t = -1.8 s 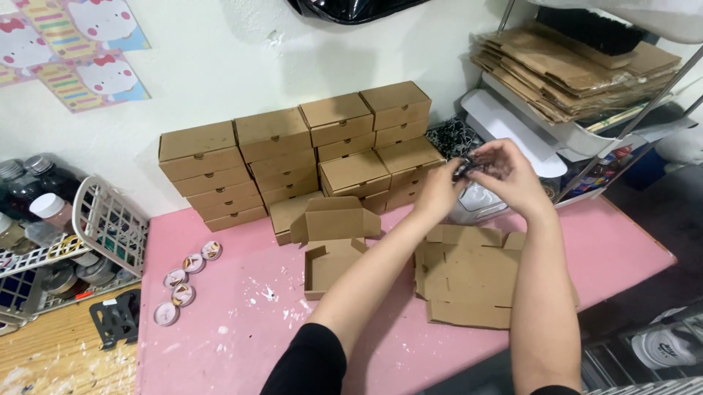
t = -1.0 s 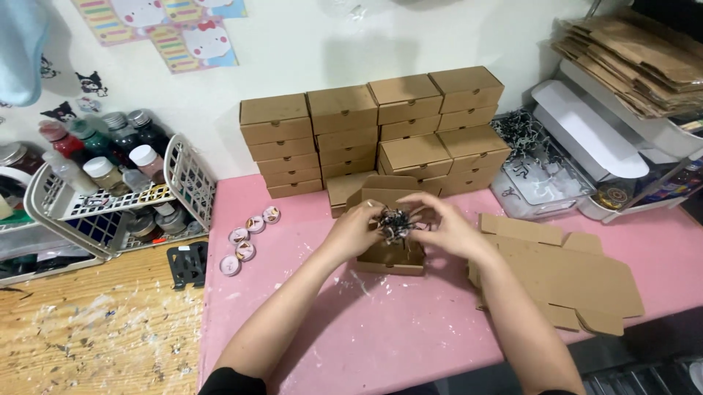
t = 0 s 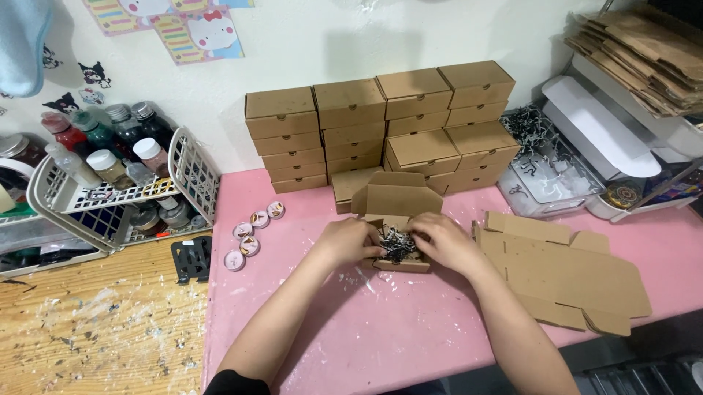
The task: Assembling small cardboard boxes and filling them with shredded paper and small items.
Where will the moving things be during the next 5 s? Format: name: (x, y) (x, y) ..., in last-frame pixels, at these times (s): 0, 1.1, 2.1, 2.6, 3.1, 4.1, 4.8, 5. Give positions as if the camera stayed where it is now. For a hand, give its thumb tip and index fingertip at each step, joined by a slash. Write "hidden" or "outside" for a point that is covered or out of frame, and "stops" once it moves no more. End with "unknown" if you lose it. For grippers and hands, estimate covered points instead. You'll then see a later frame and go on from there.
clump of black and white shredded paper: (395, 244) (403, 239) (404, 237) (404, 239) (375, 250) stops
small clear plastic bag: hidden hidden (551, 166) (564, 129) (378, 221) (358, 241) (348, 236) (335, 218)
left hand: (378, 254)/(372, 245) (397, 254)/(391, 253) (402, 259)/(393, 250) (403, 251)/(394, 237) (384, 235)/(381, 191) (375, 234)/(386, 195) (335, 212)/(335, 212) (315, 198)/(314, 197)
right hand: (413, 236)/(408, 226) (524, 194)/(524, 190) (532, 159)/(572, 139) (577, 128)/(589, 109) (395, 221)/(397, 198) (385, 232)/(381, 224) (368, 259)/(365, 258) (360, 259)/(359, 258)

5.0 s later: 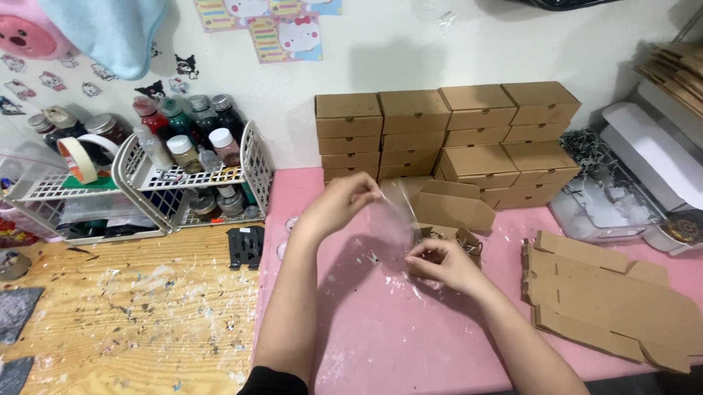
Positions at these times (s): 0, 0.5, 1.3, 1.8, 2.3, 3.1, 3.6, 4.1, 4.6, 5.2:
small brown cardboard box: (450, 233) (450, 233) (450, 233) (450, 233) (450, 233) (450, 233) (450, 233) (444, 244) (445, 246) (450, 251)
small clear plastic bag: (392, 219) (340, 178) (324, 186) (414, 256) (459, 258) (463, 245) (491, 219) (490, 221) (493, 225) (495, 230)
small round pink tin: (302, 238) (302, 238) (366, 232) (455, 211) (444, 231) (442, 256) (476, 234) (484, 232) (488, 236) (493, 241)
left hand: (378, 198)/(376, 198) (343, 174)/(337, 168) (321, 178)/(318, 173) (404, 238)/(405, 235) (427, 258)/(428, 254) (433, 236)/(431, 234) (428, 209)/(424, 208) (405, 235)/(411, 216) (409, 236)/(427, 208) (412, 242)/(422, 230)
right hand: (411, 263)/(409, 262) (322, 266)/(327, 237) (370, 249)/(364, 227) (457, 229)/(454, 197) (449, 244)/(441, 217) (445, 243)/(441, 219) (466, 226)/(462, 204) (479, 226)/(478, 208) (476, 230)/(473, 214) (471, 231)/(465, 219)

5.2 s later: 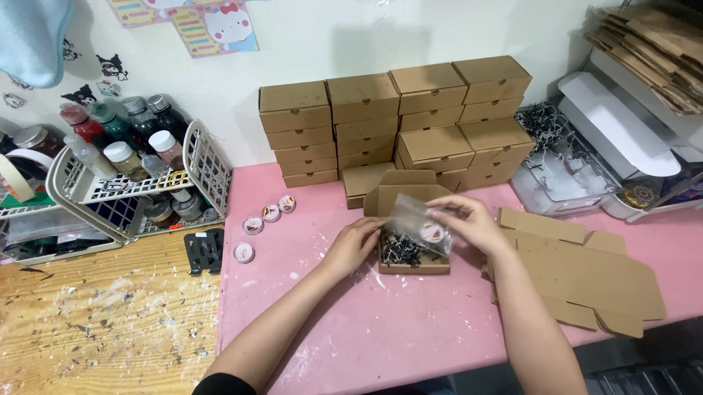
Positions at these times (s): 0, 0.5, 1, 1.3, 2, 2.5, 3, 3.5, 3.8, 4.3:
small brown cardboard box: (414, 239) (414, 238) (416, 246) (410, 246) (403, 243) (397, 239) (384, 229) (386, 238) stops
small clear plastic bag: (421, 224) (440, 211) (423, 235) (411, 257) (384, 241) (384, 241) (384, 241) (384, 241) hidden hidden
small round pink tin: (432, 232) (449, 220) (433, 242) (424, 260) (390, 244) (390, 244) (390, 244) (390, 244) hidden hidden
left hand: (376, 234)/(386, 221) (387, 244)/(388, 232) (377, 239)/(387, 227) (396, 272)/(378, 222) (397, 289)/(376, 230) (394, 272)/(349, 221) (382, 256)/(352, 218) (359, 242)/(352, 225) (378, 262)/(349, 218) (376, 244)/(353, 216)
right hand: (434, 217)/(428, 206) (454, 204)/(450, 191) (429, 225)/(421, 216) (414, 247)/(404, 243) (433, 233)/(427, 233) (424, 224)/(434, 201) (413, 241)/(413, 215) (419, 222)/(413, 223) (403, 243)/(404, 217) (401, 245)/(398, 222)

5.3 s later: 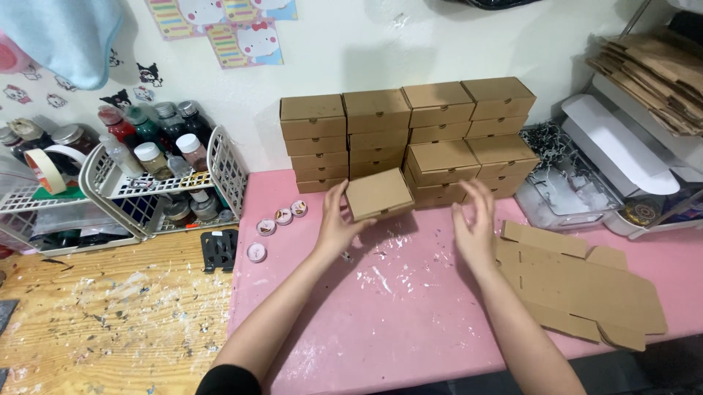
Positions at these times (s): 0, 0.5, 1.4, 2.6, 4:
small brown cardboard box: (379, 195) (386, 185) (390, 170) stops
foldable brown cardboard box blank: (574, 285) (574, 285) (580, 285) (379, 225) (391, 231)
left hand: (375, 224)/(347, 178) (379, 201)/(349, 177) (483, 268)/(480, 254) (377, 282)/(379, 242) (354, 320)/(352, 223)
right hand: (452, 207)/(459, 183) (435, 203)/(465, 159) (494, 247)/(502, 260) (415, 292)/(412, 278) (423, 232)/(425, 215)

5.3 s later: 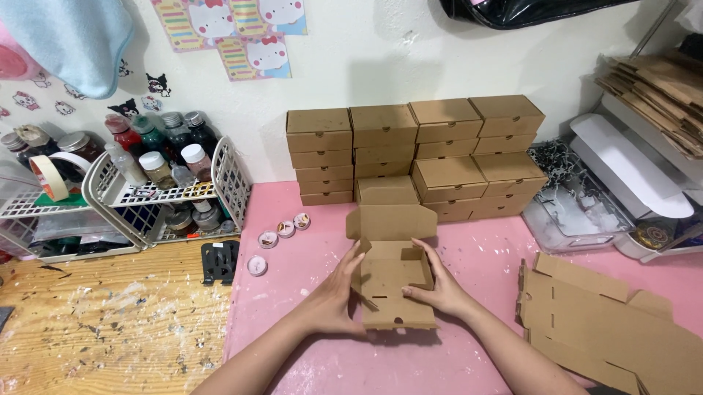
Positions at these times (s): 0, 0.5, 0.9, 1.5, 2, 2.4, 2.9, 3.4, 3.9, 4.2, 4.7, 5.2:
foldable brown cardboard box blank: (393, 267) (389, 264) (387, 255) (386, 251) (399, 264) (423, 252) (421, 252) (427, 246) stops
clump of black and white shredded paper: hidden hidden hidden hidden hidden hidden hidden hidden hidden (576, 171) (578, 185) (509, 181)
left hand: (371, 342)/(361, 252) (382, 313)/(364, 254) (362, 286)/(345, 265) (363, 293)/(354, 259) (370, 265)/(373, 259) (401, 233)/(400, 236) (396, 237)/(369, 217) (423, 241)/(407, 216) (525, 252)/(526, 241) (536, 241)/(535, 226) (569, 198)/(568, 188) (499, 185)/(509, 177)
right hand: (402, 293)/(414, 241) (441, 301)/(416, 237) (402, 306)/(423, 238) (410, 288)/(416, 248) (425, 258)/(434, 245) (444, 235)/(437, 244) (562, 196)/(594, 184) (537, 194)/(537, 187) (539, 207)/(540, 178) (582, 182)/(580, 172) (584, 193)/(595, 158) (583, 214)/(578, 201)

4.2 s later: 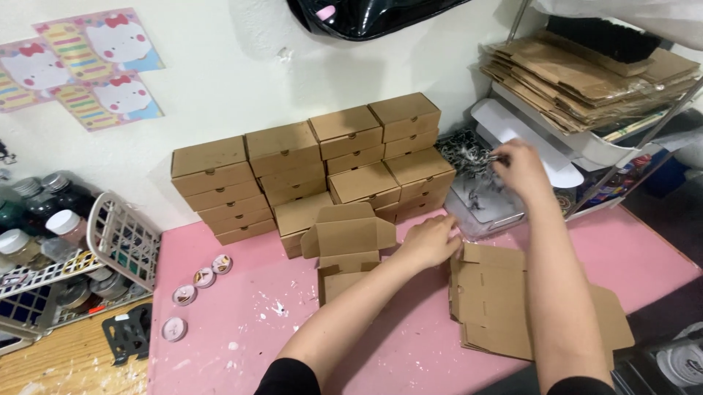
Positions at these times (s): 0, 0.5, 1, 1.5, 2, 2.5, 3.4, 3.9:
clump of black and white shredded paper: (483, 162) (483, 181) (417, 191) (356, 259) (354, 276) (355, 287) (368, 288) (373, 296)
small tuft of black and white shredded paper: hidden hidden (474, 195) (474, 195) (474, 195) (474, 195) (479, 185) (488, 172)
left hand: (460, 242)/(456, 225) (480, 192)/(478, 181) (410, 196)/(419, 185) (358, 266)/(363, 256) (343, 282)/(343, 263) (340, 286)/(342, 272) (359, 298)/(356, 282) (441, 231)/(434, 206)
right hand: (491, 172)/(488, 162) (489, 189)/(491, 152) (502, 198)/(495, 185) (364, 269)/(351, 232) (363, 272)/(353, 256) (370, 287)/(357, 264) (477, 193)/(484, 171) (512, 161)/(507, 152)

